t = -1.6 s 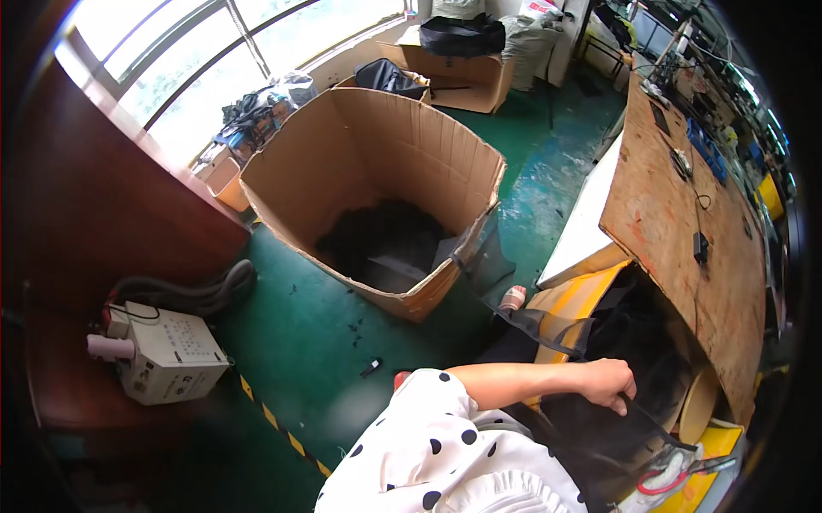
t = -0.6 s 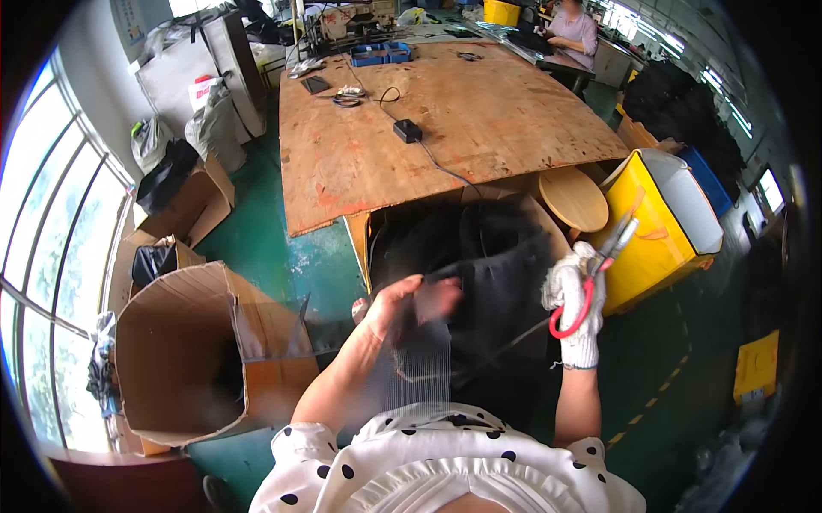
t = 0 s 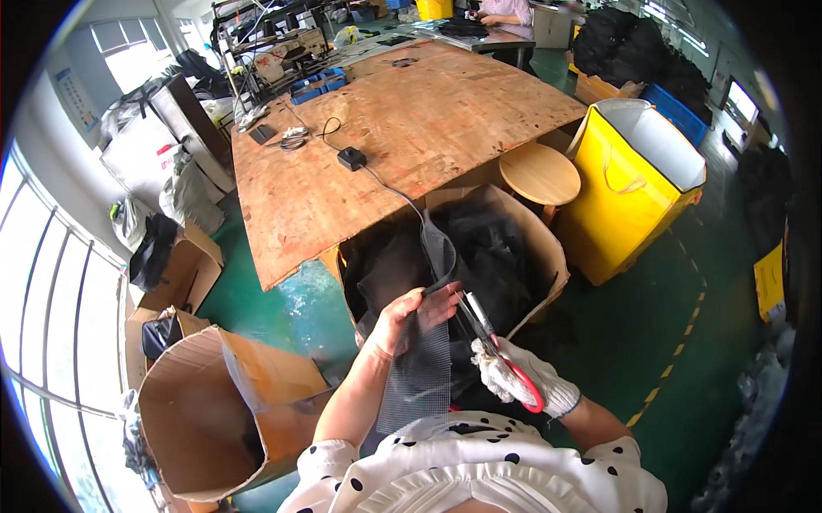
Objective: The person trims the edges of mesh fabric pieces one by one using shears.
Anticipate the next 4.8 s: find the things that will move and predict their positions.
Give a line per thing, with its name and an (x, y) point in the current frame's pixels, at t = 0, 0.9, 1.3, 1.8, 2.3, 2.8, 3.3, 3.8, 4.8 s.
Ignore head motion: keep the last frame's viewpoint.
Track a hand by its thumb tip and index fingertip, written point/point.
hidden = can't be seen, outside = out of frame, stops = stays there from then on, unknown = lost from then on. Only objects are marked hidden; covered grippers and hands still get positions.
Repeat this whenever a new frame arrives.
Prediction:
red-handled shears: (496, 349) (479, 317) (506, 275) (533, 252) (537, 254) (561, 246) (572, 251) (603, 301) (462, 323)
black mesh fabric strip with bound edge: (424, 336) (423, 345) (452, 331) (445, 334) (439, 345) (443, 332) (437, 341) (395, 321) (416, 341)
left hand: (415, 293)/(433, 300) (418, 293)/(440, 289) (448, 302)/(450, 296) (409, 359)/(397, 341) (415, 428)/(441, 403) (416, 320)/(413, 311) (425, 312)/(437, 311) (386, 283)/(417, 273) (407, 300)/(424, 295)
right hand: (494, 339)/(487, 353) (479, 316)/(471, 329) (483, 284)/(487, 268) (535, 234)/(526, 238) (537, 234)/(533, 242) (559, 230)/(554, 225) (564, 235)/(562, 243) (585, 290)/(587, 275) (463, 324)/(450, 337)

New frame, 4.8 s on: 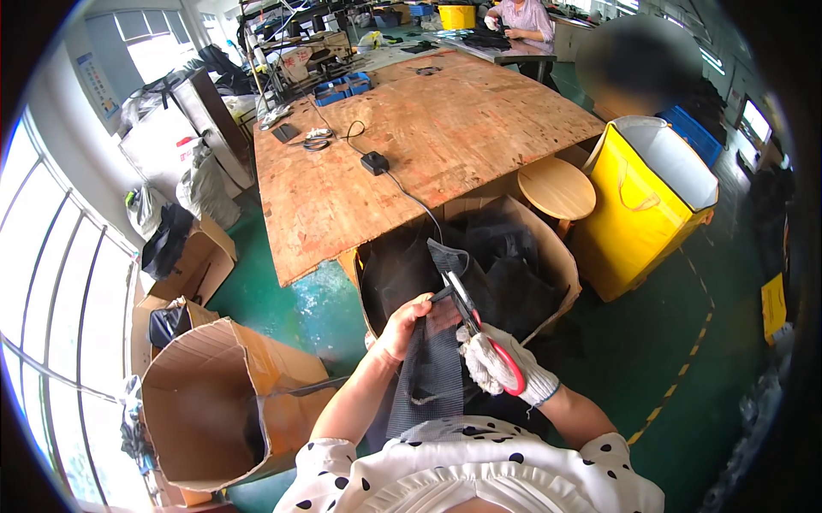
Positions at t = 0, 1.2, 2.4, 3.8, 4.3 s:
red-handled shears: (478, 328) (566, 254) (587, 246) (540, 345) (519, 336)
black mesh fabric strip with bound edge: (432, 344) (472, 320) (480, 321) (467, 345) (466, 355)
left hand: (426, 303)/(442, 299) (427, 316)/(417, 305) (436, 334)/(433, 315) (466, 291)/(485, 285) (474, 301)/(490, 299)
right hand: (479, 328)/(465, 342) (550, 250)/(556, 245) (597, 236)/(579, 223) (539, 331)/(528, 344) (521, 325)/(504, 345)

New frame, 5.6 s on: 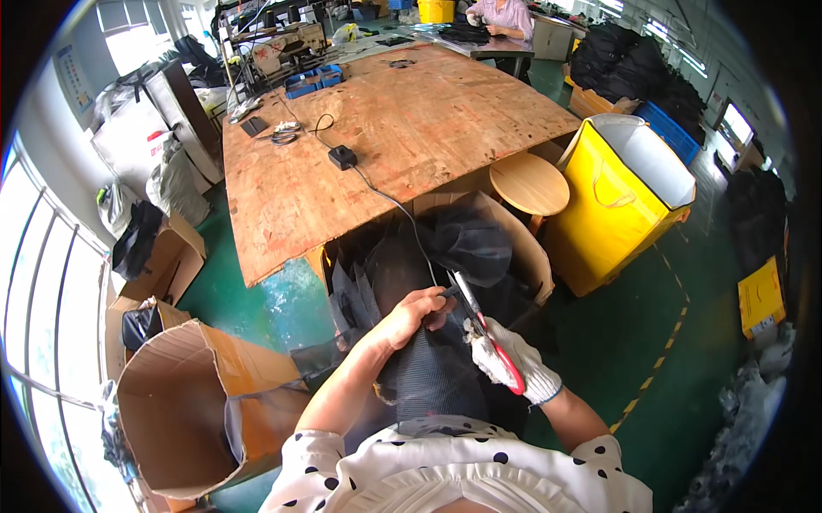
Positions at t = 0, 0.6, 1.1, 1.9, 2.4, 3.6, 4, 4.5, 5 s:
red-handled shears: (483, 328) (484, 327) (502, 297) (586, 237) (579, 233) (558, 245) (615, 319) (473, 364) (462, 345)
black mesh fabric strip with bound edge: (434, 357) (432, 358) (441, 351) (479, 310) (436, 336) (417, 335) (390, 317) (402, 342) (400, 348)
left hand: (440, 300)/(452, 303) (441, 304)/(453, 306) (460, 301)/(464, 301) (436, 317)/(440, 288) (418, 441)/(443, 391) (409, 321)/(441, 313) (395, 294)/(414, 294) (407, 319)/(435, 311) (409, 325)/(433, 321)
right hand: (479, 328)/(472, 339) (485, 318)/(472, 332) (475, 313)/(489, 283) (557, 247)/(568, 212) (592, 216)/(576, 205) (553, 232)/(543, 228) (606, 301)/(600, 294) (470, 353)/(459, 367) (461, 338)/(450, 349)

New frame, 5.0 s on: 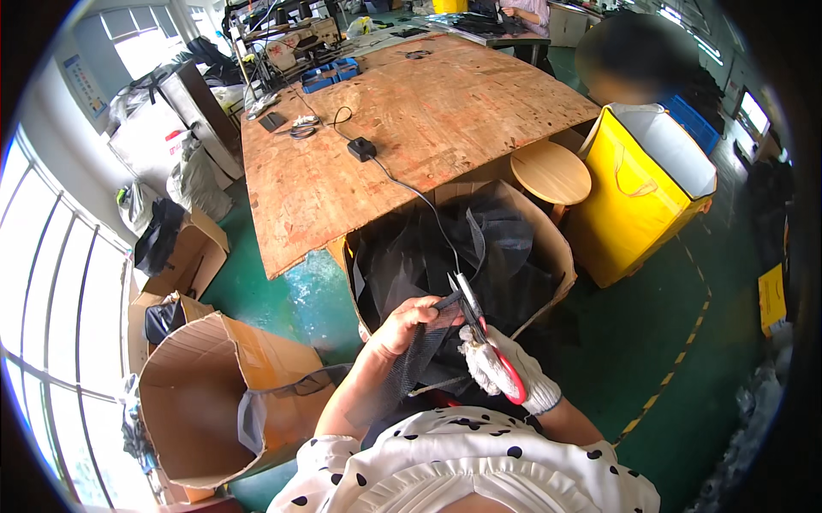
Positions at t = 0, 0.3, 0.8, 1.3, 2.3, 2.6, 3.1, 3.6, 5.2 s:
red-handled shears: (483, 336) (481, 325) (512, 284) (561, 254) (644, 325) (532, 336) (500, 325) (512, 304) (517, 281)
black mesh fabric strip with bound edge: (421, 339) (421, 334) (458, 342) (463, 332) (451, 333) (461, 337) (455, 338) (450, 331) (455, 341)
left hand: (431, 315)/(455, 311) (429, 306)/(454, 297) (467, 308)/(470, 297) (424, 325)/(423, 322) (434, 261)/(456, 262) (447, 269)/(467, 274) (455, 279)/(468, 284) (455, 272)/(464, 285) (468, 292)/(473, 295)
right hand: (482, 329)/(471, 340) (484, 318)/(472, 330) (486, 300)/(493, 277) (533, 263)/(540, 246) (638, 313)/(633, 300) (529, 324)/(513, 340) (494, 330)/(485, 339) (512, 298)/(501, 313) (510, 274)/(506, 268)

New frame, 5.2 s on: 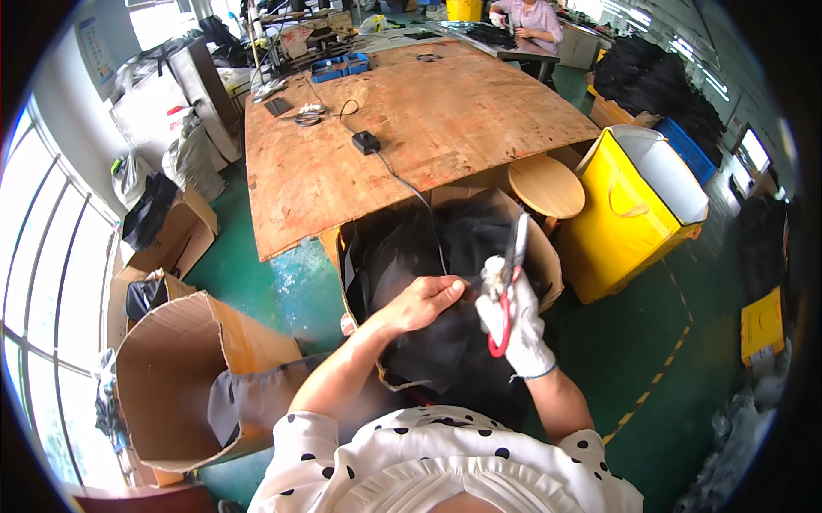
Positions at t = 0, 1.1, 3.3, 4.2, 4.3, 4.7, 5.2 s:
red-handled shears: (507, 282) (555, 246) (540, 247) (554, 239) (555, 240) (577, 305) (488, 332)
black mesh fabric strip with bound edge: (443, 336) (428, 324) (458, 314) (427, 326) (423, 324) (419, 336) (418, 339)
left hand: (460, 288)/(464, 293) (415, 288)/(437, 297) (432, 274)/(440, 275) (413, 289)/(439, 297) (413, 287)/(442, 292) (420, 274)/(446, 273) (429, 287)/(445, 287)
right hand: (501, 275)/(498, 269) (539, 246)/(547, 239) (513, 256)/(518, 239) (529, 248)/(537, 227) (534, 248)/(541, 229) (569, 291)/(556, 298) (484, 322)/(475, 335)

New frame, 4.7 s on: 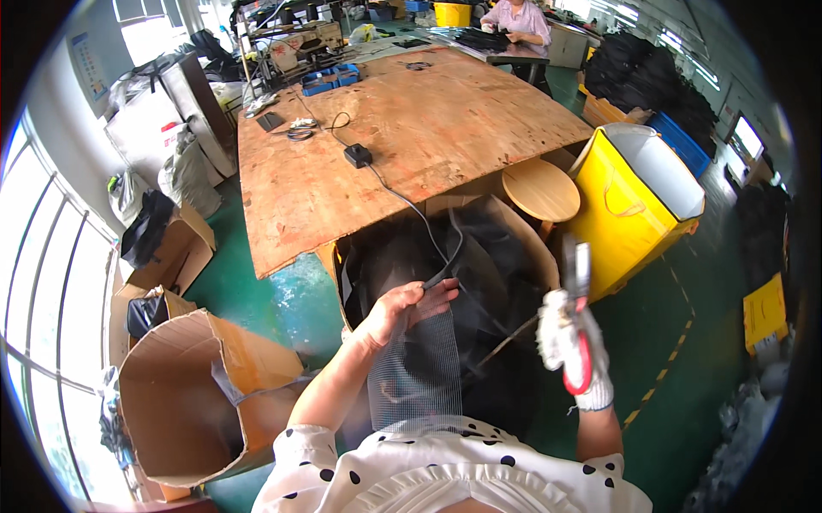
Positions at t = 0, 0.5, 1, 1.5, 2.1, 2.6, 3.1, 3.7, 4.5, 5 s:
red-handled shears: (577, 312) (488, 342) (486, 314) (507, 274) (562, 252) (553, 256) (647, 317) (507, 350) (499, 319) (497, 336)
black mesh fabric strip with bound edge: (419, 349) (419, 352) (421, 347) (446, 334) (452, 329) (443, 338) (430, 337) (444, 343) (439, 340) (443, 336)
left hand: (418, 287)/(444, 285) (427, 300)/(444, 299) (429, 289)/(446, 288) (451, 290)/(455, 292) (415, 322)/(414, 329) (408, 317)/(425, 328) (416, 285)/(439, 286) (439, 295)/(459, 294) (443, 292)/(461, 292) (449, 303)/(455, 312)
right hand: (568, 299)/(556, 306) (484, 333)/(476, 346) (480, 320)/(477, 331) (496, 275)/(493, 267) (536, 271)/(541, 241) (525, 270)/(532, 244) (646, 293)/(634, 297) (503, 342)/(492, 361) (503, 310)/(488, 329) (487, 353)/(484, 339)

